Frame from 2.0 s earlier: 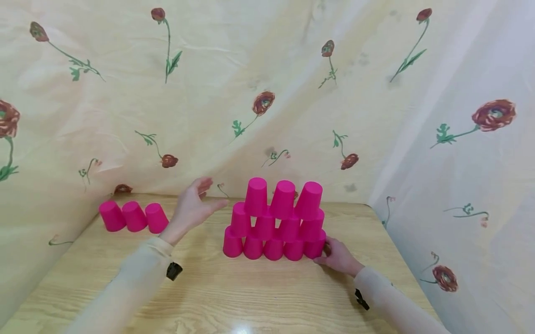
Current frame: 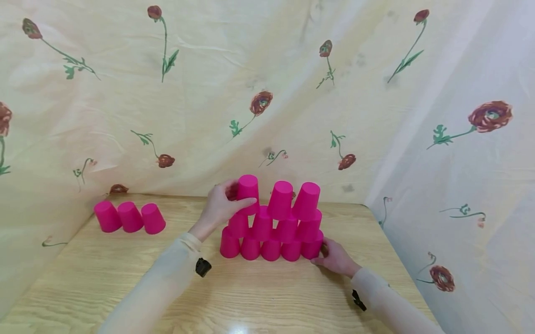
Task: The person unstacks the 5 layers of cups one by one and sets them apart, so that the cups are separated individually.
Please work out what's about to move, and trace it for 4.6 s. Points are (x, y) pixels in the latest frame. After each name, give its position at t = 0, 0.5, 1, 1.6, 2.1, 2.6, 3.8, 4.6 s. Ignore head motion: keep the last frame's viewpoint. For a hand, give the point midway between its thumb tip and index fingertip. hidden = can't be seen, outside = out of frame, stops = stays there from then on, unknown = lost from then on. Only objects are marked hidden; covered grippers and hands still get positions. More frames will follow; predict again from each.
pink plastic cup: (247, 194) (225, 191) (209, 194) (194, 204) (185, 213) (180, 217) stops
left hand: (259, 191) (235, 187) (219, 190) (203, 199) (193, 208) (188, 213) (183, 217) (186, 195)

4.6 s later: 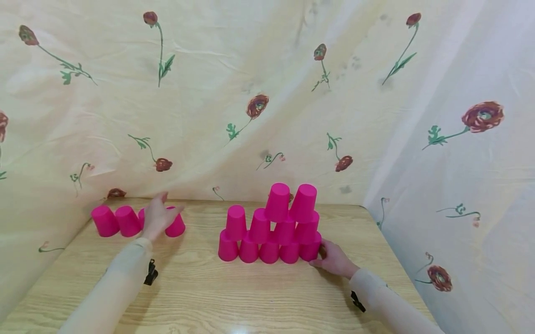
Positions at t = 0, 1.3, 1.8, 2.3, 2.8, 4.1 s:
pink plastic cup: (278, 202) (278, 202) (278, 202) (279, 201) (278, 200) (244, 191)
left hand: (183, 198) (250, 189) (277, 196) (288, 197) (290, 197) (255, 187)

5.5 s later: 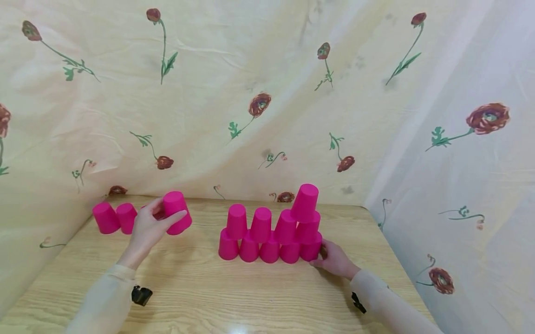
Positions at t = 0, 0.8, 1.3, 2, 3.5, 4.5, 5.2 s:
pink plastic cup: (176, 211) (135, 239) (115, 248) (98, 245) (95, 240) stops
left hand: (187, 205) (144, 234) (122, 242) (105, 239) (99, 207) (230, 187) (287, 191)

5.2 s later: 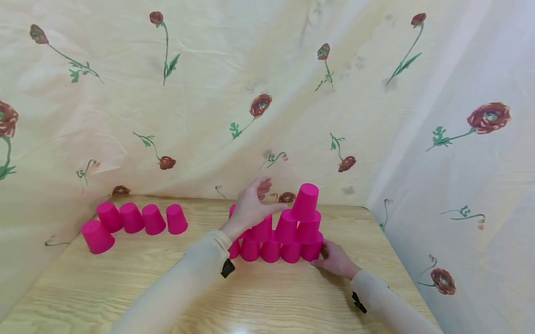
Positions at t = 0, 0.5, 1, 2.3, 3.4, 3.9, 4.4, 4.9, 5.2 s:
pink plastic cup: (305, 201) (305, 201) (305, 199) (236, 182) (192, 212) (171, 227) (146, 243) (135, 244) (132, 244)
left hand: (288, 190) (314, 195) (318, 193) (246, 173) (200, 202) (179, 218) (154, 235) (140, 237) (138, 238)

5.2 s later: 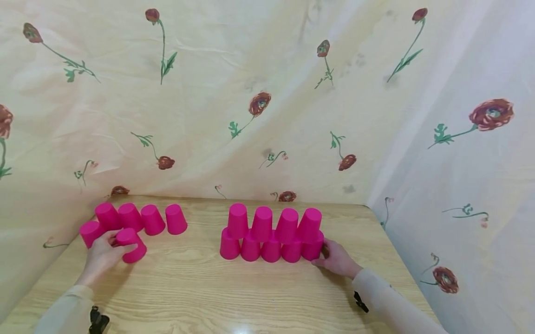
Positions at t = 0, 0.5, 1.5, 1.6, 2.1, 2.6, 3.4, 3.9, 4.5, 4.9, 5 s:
pink plastic cup: (131, 245) (129, 242) (126, 237) (125, 237) (122, 235) stops
left hand: (137, 239) (134, 236) (131, 234) (131, 234) (127, 233) (123, 220) (193, 202) (231, 209) (244, 215) stops

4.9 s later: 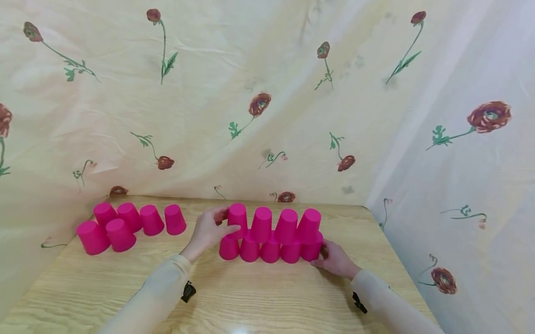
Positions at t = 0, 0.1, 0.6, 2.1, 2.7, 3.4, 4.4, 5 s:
pink plastic cup: (237, 221) (237, 221) (233, 219) (178, 232) (165, 240) (154, 241) (146, 238) (147, 240)
left hand: (246, 217) (246, 217) (239, 216) (184, 228) (172, 237) (159, 240) (152, 236) (151, 217)

